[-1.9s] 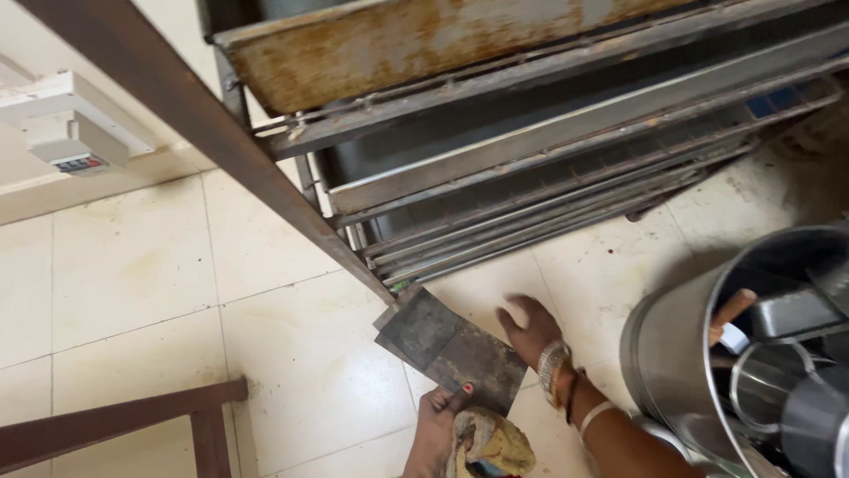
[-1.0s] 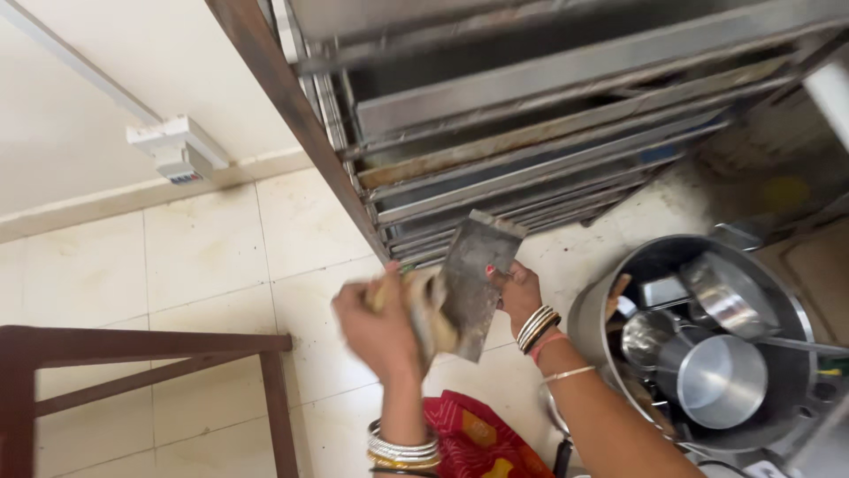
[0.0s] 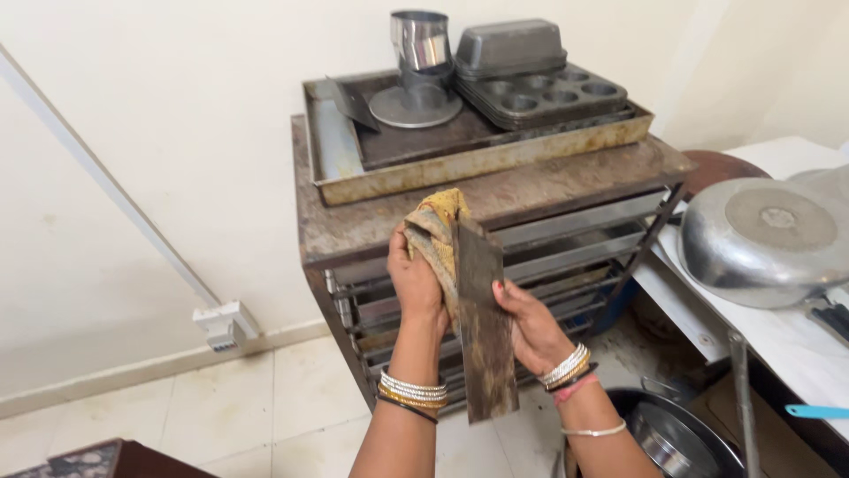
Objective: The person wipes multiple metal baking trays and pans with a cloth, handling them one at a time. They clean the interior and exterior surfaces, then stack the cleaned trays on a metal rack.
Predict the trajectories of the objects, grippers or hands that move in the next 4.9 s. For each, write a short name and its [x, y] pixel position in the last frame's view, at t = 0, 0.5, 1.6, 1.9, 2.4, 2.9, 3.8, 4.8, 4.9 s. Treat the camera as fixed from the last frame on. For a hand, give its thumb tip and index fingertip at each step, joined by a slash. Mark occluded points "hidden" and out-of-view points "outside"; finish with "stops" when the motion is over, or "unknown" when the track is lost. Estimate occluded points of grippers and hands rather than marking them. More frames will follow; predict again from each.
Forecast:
yellow and blue cloth: [435, 239] [430, 294] [347, 176] [352, 179] [350, 170] [364, 137] [330, 134] [340, 180] [335, 181]
stained flat metal divider sheet: [484, 323] [472, 226] [374, 135] [368, 130] [368, 131] [377, 117] [371, 115] [343, 131] [342, 133]
dark flat metal divider sheet: [353, 105] [353, 105] [353, 105] [338, 113] [335, 108] [340, 84] [317, 81] [352, 138] [352, 138]
left hand: [432, 239]/[436, 225] [415, 233]/[431, 235] [343, 130]/[319, 129] [351, 139]/[332, 149] [344, 128]/[330, 123] [336, 105]/[340, 112] [295, 99]/[286, 99] [322, 139]/[314, 151] [326, 144]/[320, 158]
right hand: [497, 288]/[477, 278] [488, 212]/[472, 209] [368, 99]/[372, 100] [363, 105]/[369, 104] [372, 108]/[370, 110] [383, 101]/[376, 101] [388, 123]/[387, 124] [353, 131]/[363, 136] [351, 131]/[364, 136]

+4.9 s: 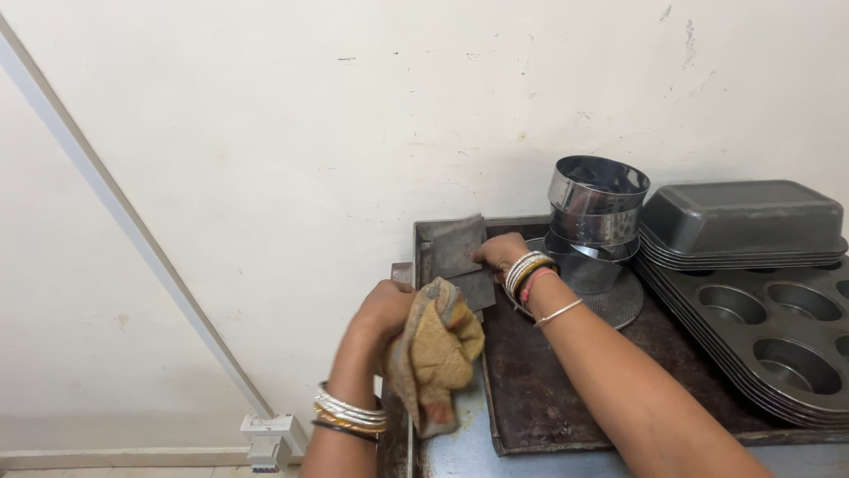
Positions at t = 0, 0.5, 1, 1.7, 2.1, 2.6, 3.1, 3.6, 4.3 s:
yellow and blue cloth: [435, 352] [432, 347] [450, 365] [453, 363] [440, 324] [452, 357] [464, 306] [393, 377] outside
stained flat metal divider sheet: [455, 248] [457, 230] [439, 253] [468, 249] [472, 248] [437, 251] [436, 268] [436, 306] [436, 306]
dark flat metal divider sheet: [471, 289] [465, 270] hidden hidden hidden hidden hidden hidden hidden
left hand: [435, 297]/[421, 307] [434, 282]/[421, 281] [450, 311]/[440, 287] [451, 302]/[445, 307] [414, 255]/[414, 260] [425, 289]/[425, 292] [410, 249]/[411, 252] [335, 323]/[326, 317] outside
right hand: [468, 253]/[482, 258] [466, 232]/[485, 234] [446, 239]/[462, 225] [463, 230]/[469, 228] [469, 233]/[475, 244] [453, 264]/[451, 267] [477, 238]/[442, 249] [399, 338]/[391, 335] outside

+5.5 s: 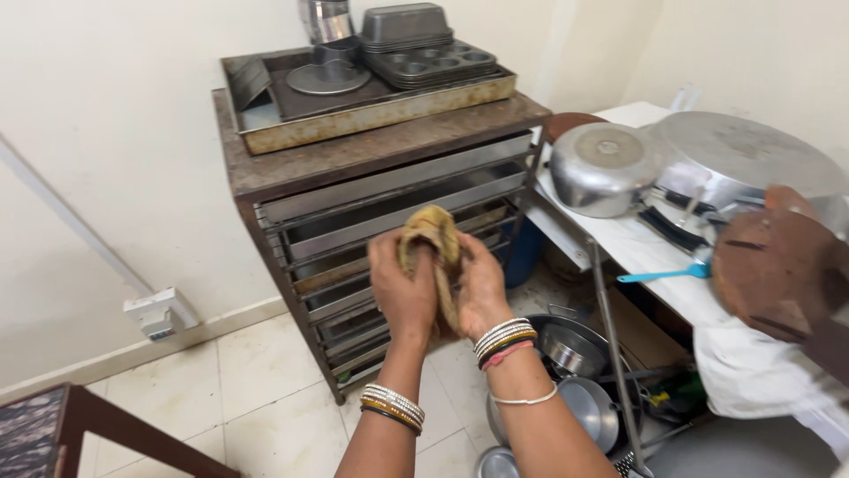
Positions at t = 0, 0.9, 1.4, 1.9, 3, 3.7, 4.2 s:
yellow and blue cloth: [435, 252] [434, 267] [421, 298] [383, 259] outside outside outside
left hand: [423, 246]/[406, 235] [429, 286]/[417, 257] [407, 282]/[395, 258] [380, 272]/[358, 252] outside outside outside
right hand: [467, 235]/[447, 233] [451, 260]/[419, 257] [437, 284]/[444, 286] [395, 256]/[376, 250] outside outside outside

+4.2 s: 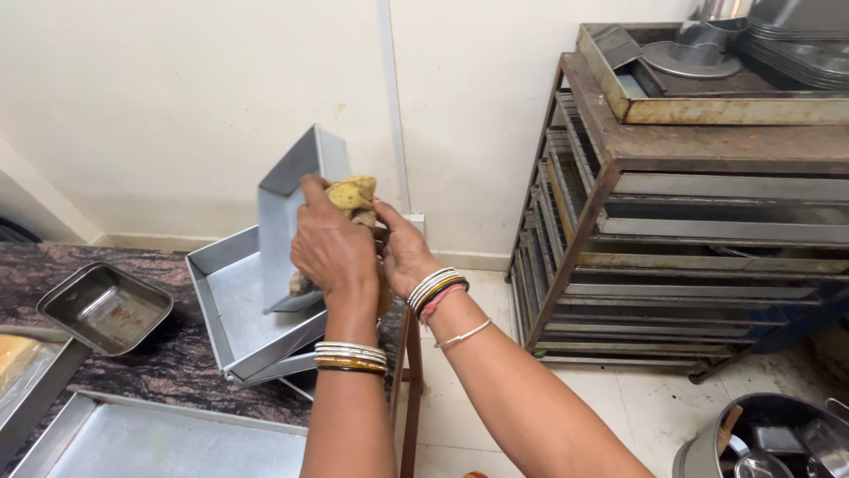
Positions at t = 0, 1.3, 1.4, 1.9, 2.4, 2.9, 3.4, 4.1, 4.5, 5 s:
yellow and blue cloth: [354, 206] [717, 272] [755, 281] outside outside outside outside outside outside outside
rectangular aluminium cake pan: [300, 219] [748, 269] [797, 281] [837, 339] outside outside outside outside outside outside
left hand: [352, 211]/[319, 187] [704, 229]/[679, 188] [740, 244]/[715, 199] outside outside outside outside outside outside outside
right hand: [377, 202]/[359, 210] [811, 296]/[774, 278] outside/[820, 293] outside outside outside outside outside outside outside

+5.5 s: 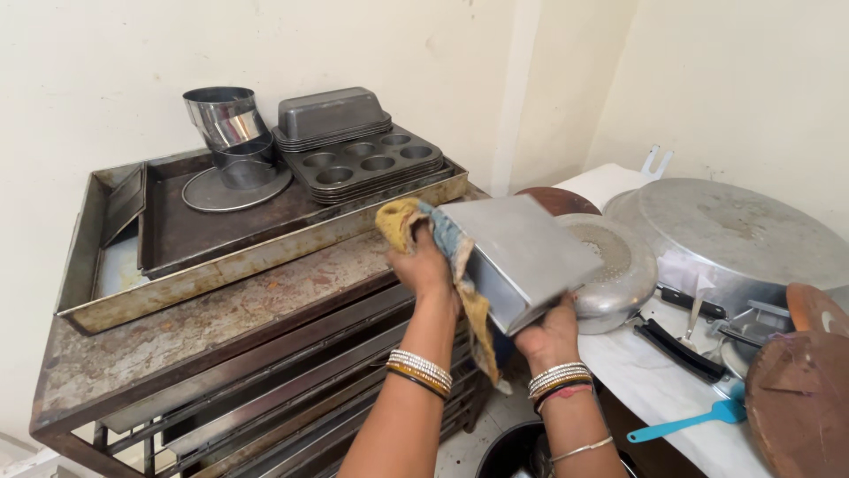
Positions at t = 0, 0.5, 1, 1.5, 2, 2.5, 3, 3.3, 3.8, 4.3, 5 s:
yellow and blue cloth: [444, 259] [472, 257] [460, 219] [410, 275] [473, 244] [484, 245] [531, 267] [510, 283] [537, 262] [433, 251] [345, 247]
rectangular aluminium cake pan: [517, 259] [548, 276] [502, 299] [491, 281] [485, 270] [464, 283] [496, 277] [522, 256] [519, 240] [516, 208] [475, 163]
left hand: [425, 225]/[397, 236] [469, 260]/[451, 214] [449, 207]/[441, 190] [410, 242]/[424, 241] [453, 225]/[456, 210] [496, 243]/[484, 194] [522, 262]/[524, 223] [510, 260]/[486, 241] [528, 292]/[547, 245] [500, 279]/[489, 269] [334, 230]/[338, 224]
right hand: [567, 277]/[536, 262] [579, 241]/[558, 239] [531, 262]/[504, 272] [545, 268]/[535, 261] [497, 283]/[499, 254] [529, 295]/[520, 271] [543, 299]/[547, 253] [564, 282]/[564, 241] [566, 263]/[554, 220] [553, 248]/[564, 190] [526, 181]/[534, 148]

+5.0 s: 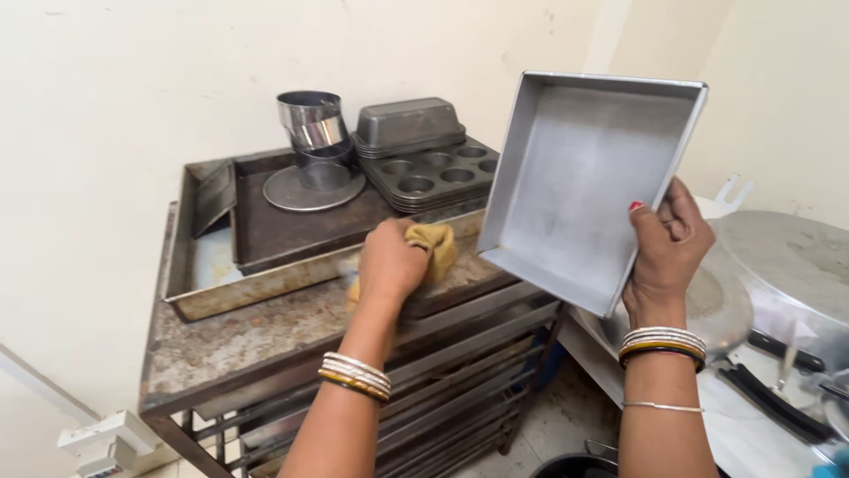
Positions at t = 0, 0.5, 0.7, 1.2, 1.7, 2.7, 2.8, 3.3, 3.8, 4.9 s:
yellow and blue cloth: [427, 255] [325, 283] [293, 287] [285, 283] [289, 288] [318, 273] [316, 276] [319, 273] [363, 228] [251, 371]
rectangular aluminium cake pan: [588, 186] [397, 191] [349, 199] [329, 198] [322, 204] [334, 195] stops
left hand: [418, 238]/[420, 231] [305, 225]/[321, 212] [256, 235]/[273, 216] [245, 229]/[247, 203] [267, 240]/[267, 208] [311, 225]/[306, 205] [313, 227]/[308, 208] [311, 224]/[299, 203] [362, 220]/[340, 198] [250, 389]/[199, 378]
right hand: [636, 206]/[644, 172] [448, 149]/[435, 164] [394, 158]/[382, 176] [381, 172]/[371, 179] [383, 190]/[374, 187] [405, 201]/[391, 204] [402, 209]/[393, 215] [390, 211]/[392, 216] [381, 232]/[365, 226] [290, 358]/[280, 348]

